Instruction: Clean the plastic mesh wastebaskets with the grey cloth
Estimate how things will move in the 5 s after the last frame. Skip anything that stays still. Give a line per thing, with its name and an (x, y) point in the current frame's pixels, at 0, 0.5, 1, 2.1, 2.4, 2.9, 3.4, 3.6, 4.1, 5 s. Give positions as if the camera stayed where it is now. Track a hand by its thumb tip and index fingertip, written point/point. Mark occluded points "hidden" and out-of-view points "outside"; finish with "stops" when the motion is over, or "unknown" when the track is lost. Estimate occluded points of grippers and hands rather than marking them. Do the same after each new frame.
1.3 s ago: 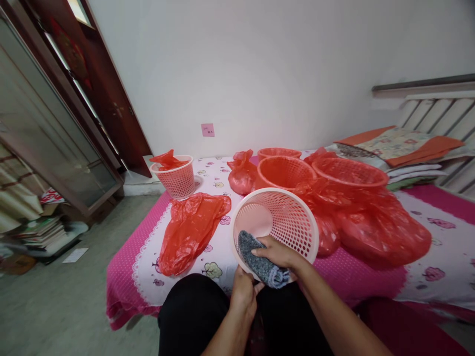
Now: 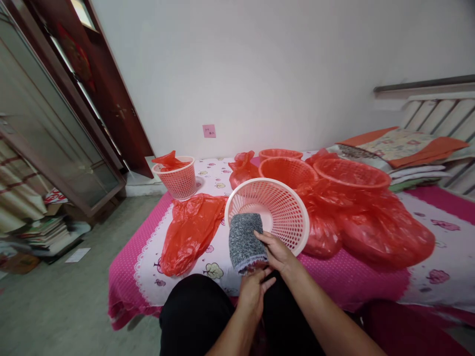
pink plastic mesh wastebasket: (267, 222) (265, 222) (266, 228) (275, 231) stops
grey cloth: (246, 241) (245, 244) (277, 219) (249, 234) (250, 235) (251, 238) (251, 241) (252, 245) (254, 249) (260, 260)
left hand: (267, 270)/(265, 261) (264, 262)/(260, 257) (260, 263)/(259, 257) (263, 267)/(261, 260) (270, 277)/(262, 259) (272, 278)/(262, 258) (270, 278)/(262, 259) (270, 278)/(263, 260) (271, 279)/(264, 260) (272, 282)/(264, 256)
right hand: (252, 233)/(248, 231) (250, 234)/(247, 233) (283, 216)/(279, 210) (250, 237)/(250, 235) (252, 240)/(252, 236) unknown

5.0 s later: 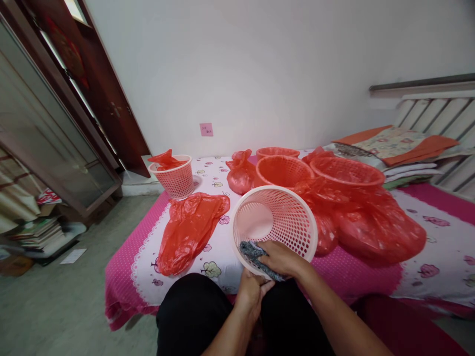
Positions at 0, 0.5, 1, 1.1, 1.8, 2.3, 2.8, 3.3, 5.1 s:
grey cloth: (257, 258) (261, 262) (261, 261) (261, 260) (279, 228) (285, 228) (271, 231) (268, 230) hidden
left hand: (269, 279)/(262, 254) (270, 277)/(262, 253) (271, 269)/(264, 252) (270, 265)/(263, 251) (267, 273)/(260, 257) (257, 266)/(256, 260) (255, 262)/(246, 250) (264, 270)/(259, 259) (260, 274)/(255, 260)
right hand: (263, 258)/(258, 257) (259, 258)/(257, 259) (254, 253)/(252, 255) (253, 252)/(251, 253) (285, 221)/(280, 220) (291, 221)/(287, 216) (273, 228)/(269, 220) (271, 232)/(268, 226) unknown

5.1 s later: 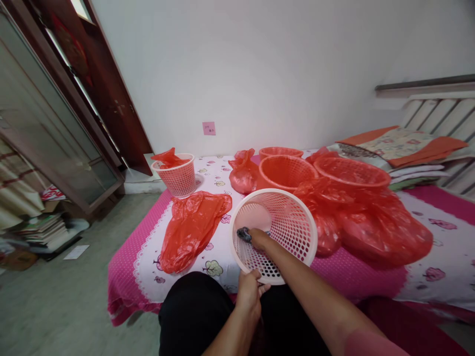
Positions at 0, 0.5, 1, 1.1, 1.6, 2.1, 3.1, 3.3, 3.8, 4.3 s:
grey cloth: hidden (245, 235) (245, 239) (245, 240) (249, 245) (251, 249) (260, 262) (261, 260) (261, 260) (257, 259)
left hand: (262, 273)/(258, 260) (260, 272)/(257, 263) (260, 272)/(256, 260) (260, 271)/(257, 260) (262, 276)/(258, 260) (264, 281)/(259, 258) (264, 280)/(260, 254) (265, 277)/(260, 254) (264, 278)/(259, 255) (262, 258)/(260, 251)

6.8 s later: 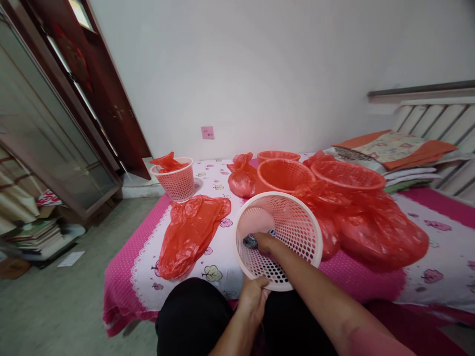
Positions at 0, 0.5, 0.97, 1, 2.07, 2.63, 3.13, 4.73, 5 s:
grey cloth: (251, 241) (251, 243) (252, 245) (252, 245) hidden (269, 273) (273, 274) (300, 247) (295, 241)
left hand: (272, 281)/(264, 259) (272, 287)/(268, 270) (273, 286)/(270, 268) (273, 286)/(270, 268) (273, 287)/(268, 267) (273, 290)/(270, 267) (270, 288)/(271, 269) (274, 278)/(267, 264) (270, 280)/(264, 266)

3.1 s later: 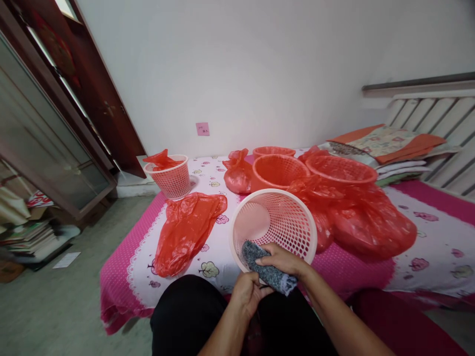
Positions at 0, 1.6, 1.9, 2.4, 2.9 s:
grey cloth: (267, 269) (293, 242) (288, 236) (280, 233) (278, 229)
left hand: (264, 282)/(266, 264) (268, 273)/(261, 259) (265, 274)/(259, 261) (258, 272)/(254, 260) (258, 271)/(252, 258)
right hand: (258, 264)/(257, 263) (291, 220)/(275, 228) (291, 227)/(279, 225) (285, 233)/(281, 227) (282, 234)/(279, 223)

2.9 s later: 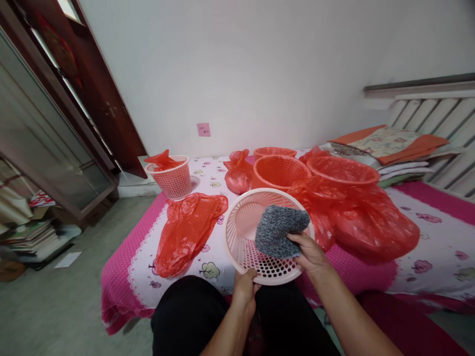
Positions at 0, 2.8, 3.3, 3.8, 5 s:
pink plastic mesh wastebasket: (268, 235) (275, 235) stops
grey cloth: (280, 230) hidden (255, 250) hidden (262, 264)
left hand: (259, 272)/(253, 258) (270, 285)/(266, 263) stops

